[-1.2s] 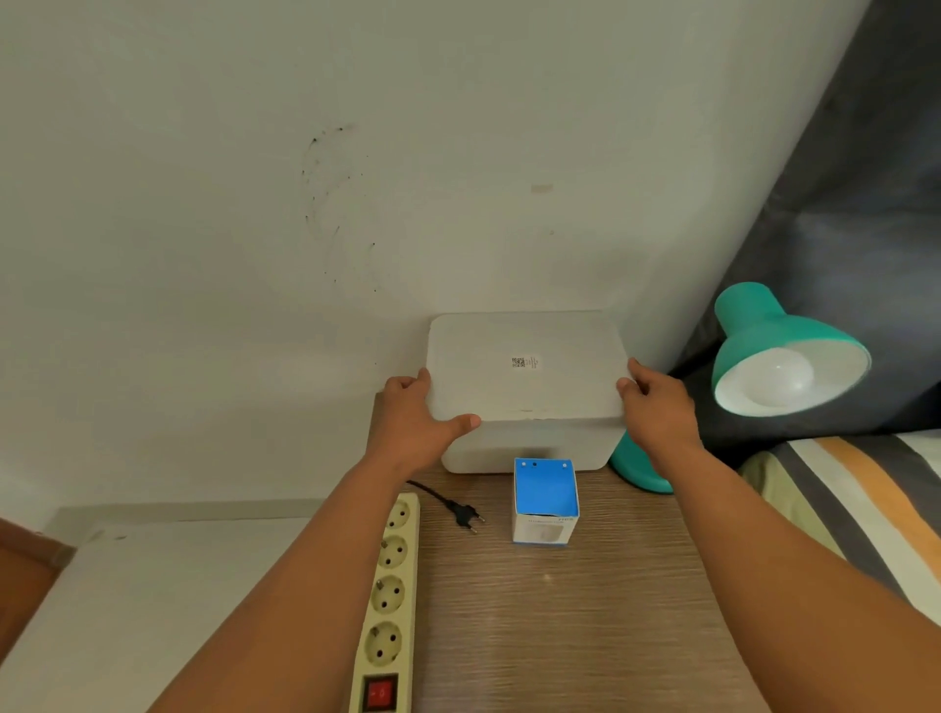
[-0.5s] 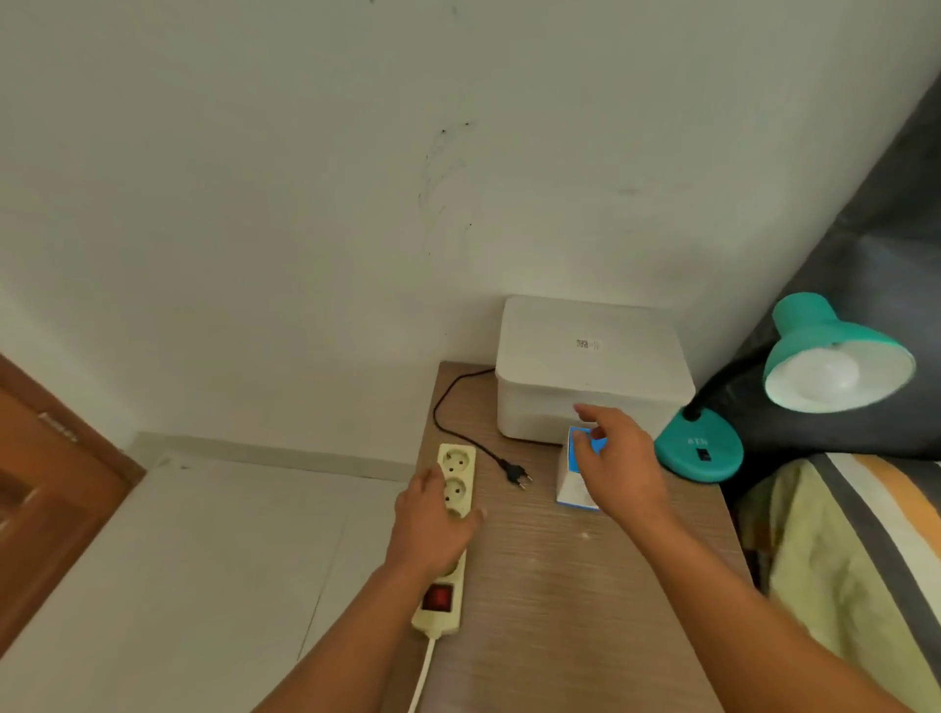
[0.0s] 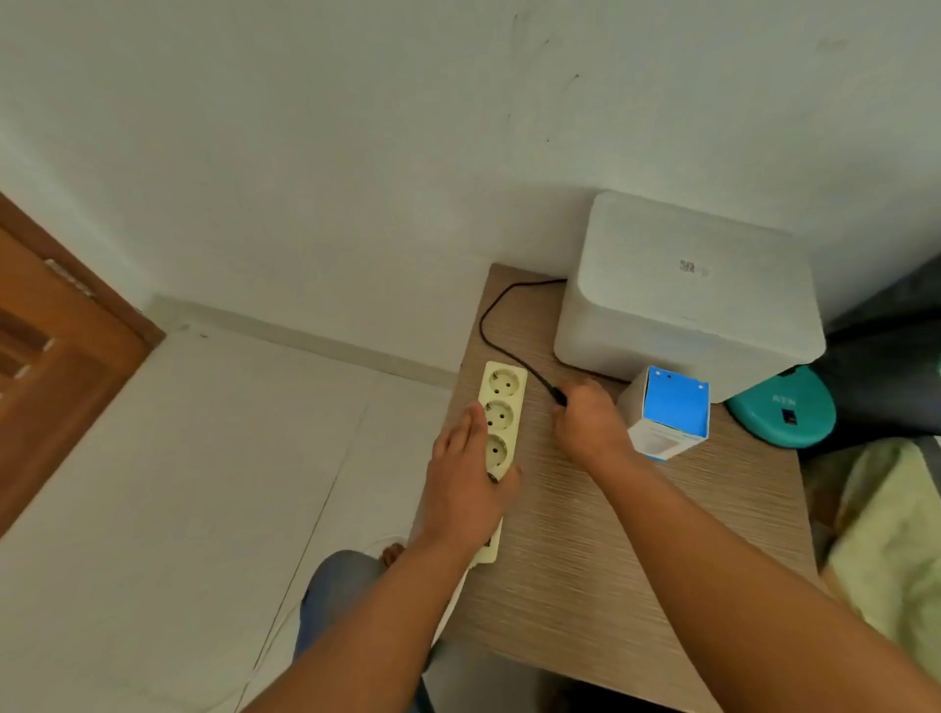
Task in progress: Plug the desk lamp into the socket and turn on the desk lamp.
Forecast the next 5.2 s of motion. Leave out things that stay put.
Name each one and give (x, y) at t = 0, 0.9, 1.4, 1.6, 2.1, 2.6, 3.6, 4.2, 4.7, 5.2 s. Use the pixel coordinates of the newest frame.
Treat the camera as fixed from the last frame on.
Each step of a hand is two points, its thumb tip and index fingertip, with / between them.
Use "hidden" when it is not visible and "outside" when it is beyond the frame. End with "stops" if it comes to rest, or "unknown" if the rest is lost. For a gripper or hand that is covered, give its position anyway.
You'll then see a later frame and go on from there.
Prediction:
black power plug with cord: (562, 398) (512, 372) (503, 384) stops
left hand: (516, 455)/(473, 396) (518, 457)/(474, 399) (517, 456)/(473, 399) (518, 457)/(474, 399) (536, 468)/(482, 407) (732, 547)/(711, 482) (759, 452)/(757, 405) (757, 453)/(750, 409) (760, 451)/(751, 406) (766, 450)/(752, 405)
right hand: (559, 409)/(555, 405) (521, 375)/(505, 371) (508, 385)/(499, 380) (506, 385)/(495, 379) (565, 424)/(559, 392) (808, 540)/(798, 502) (794, 458)/(793, 413) (799, 463)/(795, 411) (771, 455)/(787, 413) (771, 455)/(788, 412)

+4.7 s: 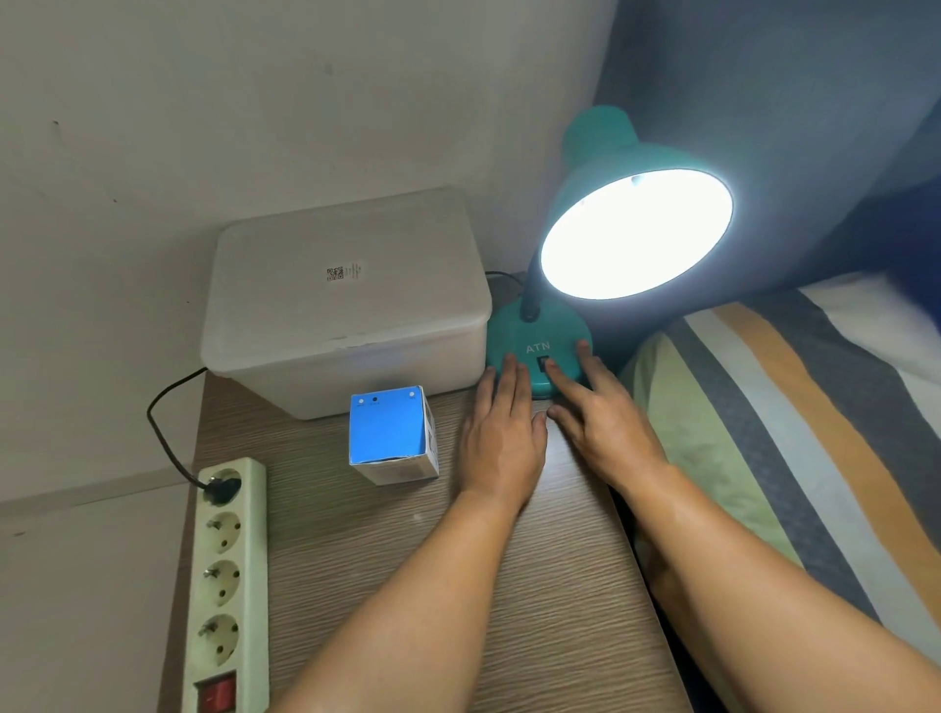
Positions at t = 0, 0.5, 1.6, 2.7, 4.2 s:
left hand: (535, 412)/(514, 368) (537, 410)/(514, 367) (538, 421)/(522, 359) (526, 431)/(517, 368) (360, 461)/(366, 441)
right hand: (550, 409)/(548, 359) (549, 409)/(547, 358) (551, 427)/(550, 358) (572, 424)/(549, 358) (414, 452)/(421, 403)

